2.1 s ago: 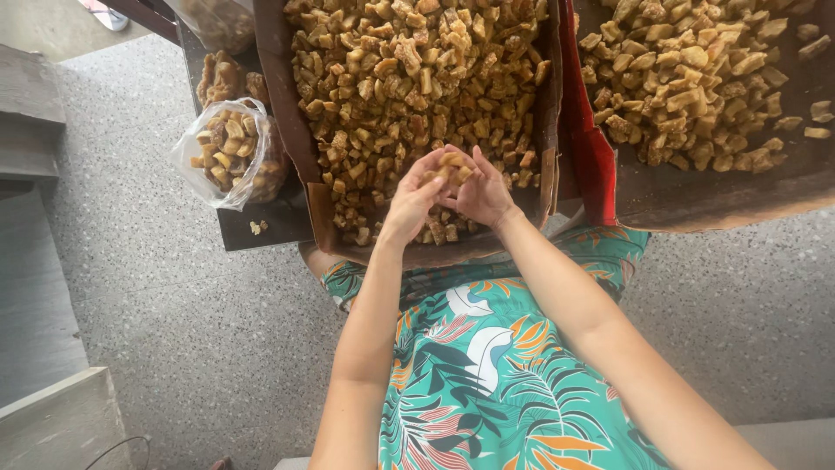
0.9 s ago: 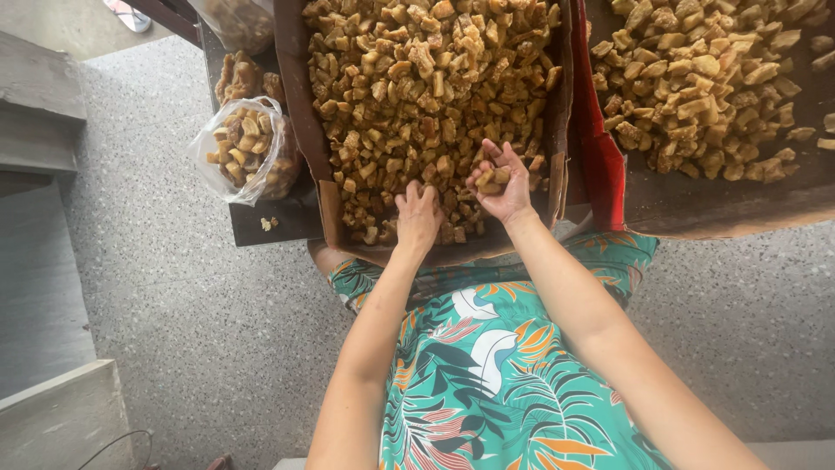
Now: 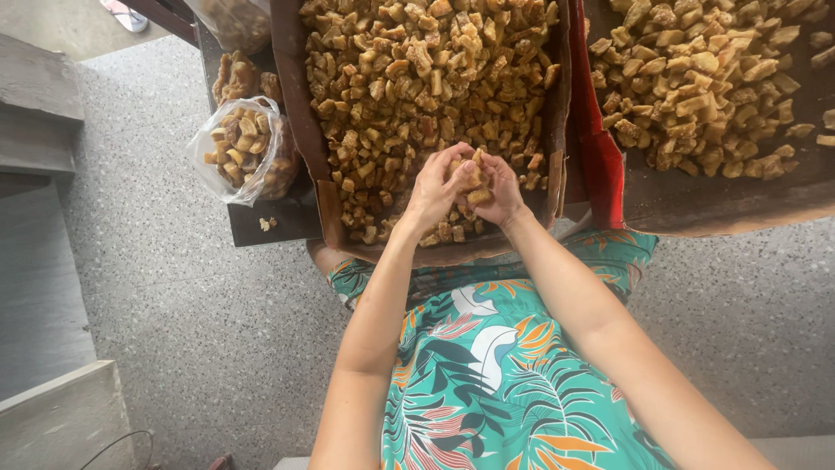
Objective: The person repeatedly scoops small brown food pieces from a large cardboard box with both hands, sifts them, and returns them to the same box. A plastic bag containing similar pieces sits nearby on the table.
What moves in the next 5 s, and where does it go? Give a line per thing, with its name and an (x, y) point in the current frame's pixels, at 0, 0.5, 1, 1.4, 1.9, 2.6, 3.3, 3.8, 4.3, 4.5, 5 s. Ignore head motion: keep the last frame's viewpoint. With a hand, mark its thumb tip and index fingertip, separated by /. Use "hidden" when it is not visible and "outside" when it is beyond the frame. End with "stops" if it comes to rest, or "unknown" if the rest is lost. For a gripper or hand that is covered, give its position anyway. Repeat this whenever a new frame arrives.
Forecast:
handful of brown fried food pieces: (478, 180) (475, 179) (476, 177) (482, 172) outside hidden hidden hidden hidden hidden hidden
left hand: (471, 165)/(466, 148) (438, 175)/(443, 135) (425, 183)/(418, 155) (425, 212)/(417, 185) (425, 210)/(415, 182) (360, 61)/(334, 43) (420, 75)/(400, 54) (433, 170)/(418, 144) (389, 130)/(358, 106) (406, 156)/(382, 125) (409, 192)/(410, 156)
right hand: (486, 152)/(464, 153) (489, 157)/(469, 144) (488, 152)/(466, 144) (494, 142)/(476, 141) outside outside (438, 78)/(463, 31) (442, 160)/(436, 128) (483, 83)/(506, 50) (473, 109)/(496, 82) (452, 163)/(456, 124)

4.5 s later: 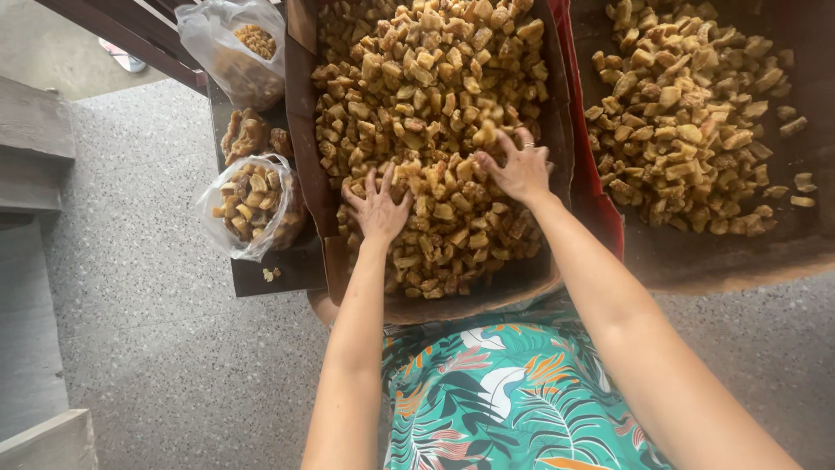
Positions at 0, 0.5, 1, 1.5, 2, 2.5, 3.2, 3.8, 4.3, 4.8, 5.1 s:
handful of brown fried food pieces: hidden hidden (454, 197) (457, 207) (460, 209) (449, 213) (459, 216) (471, 213) (505, 212) (505, 213) (487, 212)
left hand: (412, 195)/(391, 166) (416, 229)/(418, 195) (426, 217)/(419, 193) (450, 212)/(449, 198) (449, 212)/(454, 203) (432, 205)/(446, 204) (436, 208)/(449, 208) (459, 224)/(458, 207) (449, 230)/(447, 200) (417, 208)/(418, 199) (454, 202)/(443, 177)
right hand: (477, 155)/(497, 132) (457, 203)/(462, 168) (465, 212)/(455, 193) (477, 204)/(462, 207) (473, 204)/(464, 207) (473, 210)/(464, 196) (481, 208)/(467, 200) (489, 191)/(471, 200) (534, 183)/(502, 183) (529, 182)/(499, 186) (519, 182)/(481, 182)

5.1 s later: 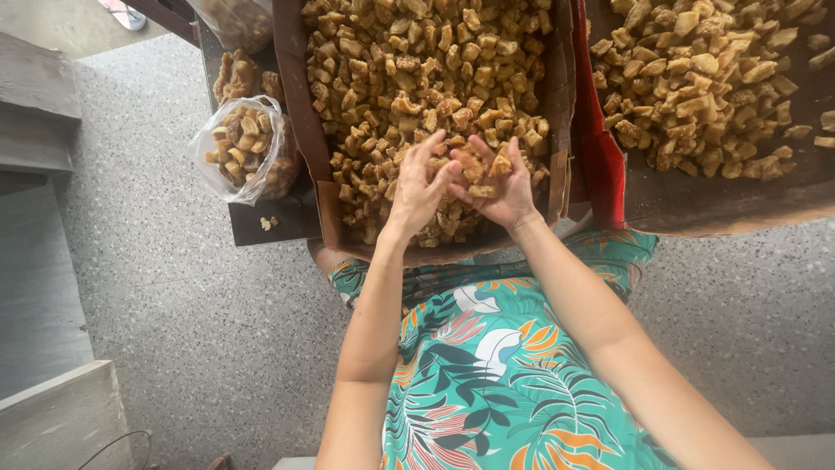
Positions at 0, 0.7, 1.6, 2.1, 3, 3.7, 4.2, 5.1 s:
handful of brown fried food pieces: (485, 174) (493, 169) (505, 173) (504, 173) (509, 167) (505, 167) (503, 167) hidden
left hand: (448, 163)/(437, 136) (433, 179)/(435, 149) (429, 185)/(431, 169) (440, 190)/(445, 167) (429, 157)/(427, 138) (423, 160)/(417, 138) (488, 159)/(485, 136) (459, 220)/(441, 173)
right hand: (520, 140)/(478, 141) (530, 141)/(485, 133) (528, 144)/(503, 137) (533, 143)/(498, 133) (530, 143)/(511, 131) (546, 136)/(506, 126) (537, 140)/(500, 130) unknown

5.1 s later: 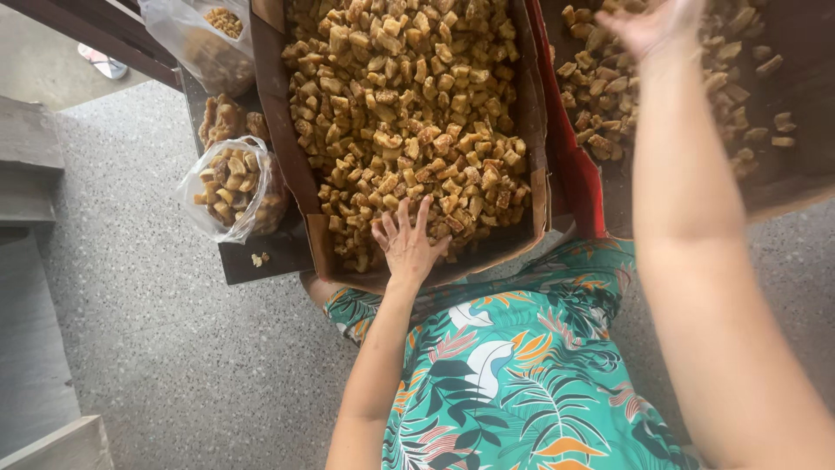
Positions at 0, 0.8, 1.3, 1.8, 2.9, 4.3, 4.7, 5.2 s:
handful of brown fried food pieces: hidden hidden (454, 195) (455, 198) (467, 199) (473, 202) (470, 202) (479, 196)
left hand: (446, 241)/(425, 196) (458, 227)/(459, 179) (444, 211)/(440, 184) (438, 203)/(442, 178) (428, 189)/(433, 171) (436, 177)/(442, 157) (434, 182)/(430, 157) (418, 204)/(408, 177)

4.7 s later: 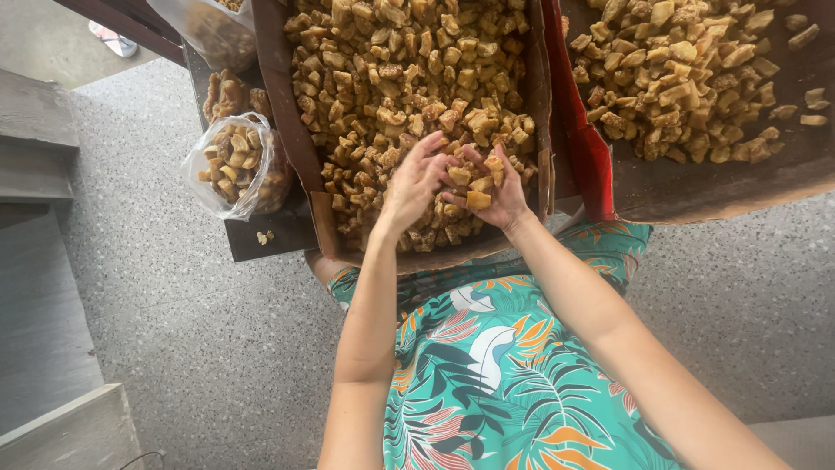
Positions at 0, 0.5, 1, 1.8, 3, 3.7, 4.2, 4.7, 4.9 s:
handful of brown fried food pieces: (478, 181) (487, 175) (481, 178) (467, 177) outside hidden hidden hidden hidden
left hand: (440, 159)/(437, 133) (425, 183)/(415, 155) (421, 179)/(421, 153) (438, 172)/(440, 159) (456, 219)/(434, 177) (445, 189)/(434, 174) (446, 169)/(447, 150) (461, 179)/(460, 157) (454, 177)/(448, 163)
right hand: (502, 147)/(467, 149) (511, 145)/(482, 138) (504, 147)/(470, 142) (479, 164)/(467, 156) outside (494, 150)/(474, 145) (508, 139)/(471, 135) (495, 148)/(456, 160) (495, 149)/(455, 156)

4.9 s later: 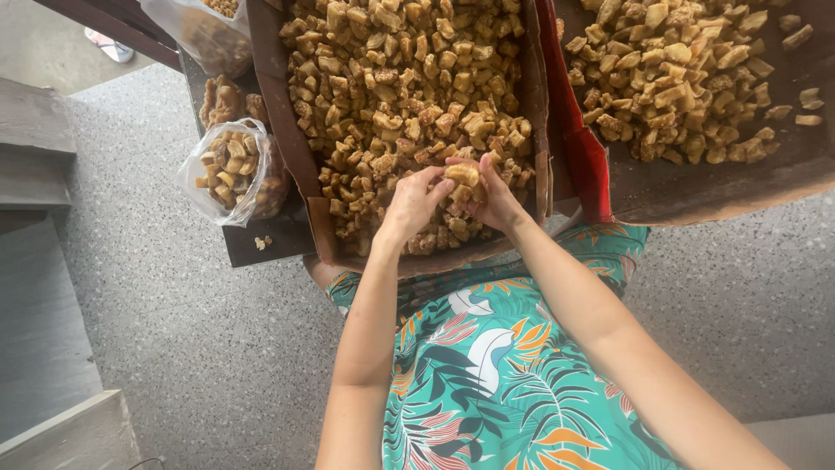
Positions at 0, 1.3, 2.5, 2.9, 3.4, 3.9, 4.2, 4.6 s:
handful of brown fried food pieces: (465, 181) (469, 177) (471, 178) (479, 173) (476, 177) (485, 177) (479, 178) (492, 170)
golden fried food piece: hidden hidden hidden hidden (448, 173) (261, 177) (221, 186) (283, 186)
left hand: (450, 183)/(443, 170) (469, 196)/(463, 166) (449, 161)/(451, 149) (455, 160)/(458, 143) (444, 180)/(435, 175) (257, 183)/(256, 178) (214, 190)/(204, 188) (291, 187)/(267, 167)
right hand: (489, 155)/(449, 162) (485, 156)/(457, 166) (495, 152)/(461, 161) (498, 148)/(469, 144) (492, 153)/(462, 150) (501, 148)/(477, 156) (496, 151)/(474, 155) (510, 145)/(484, 140)

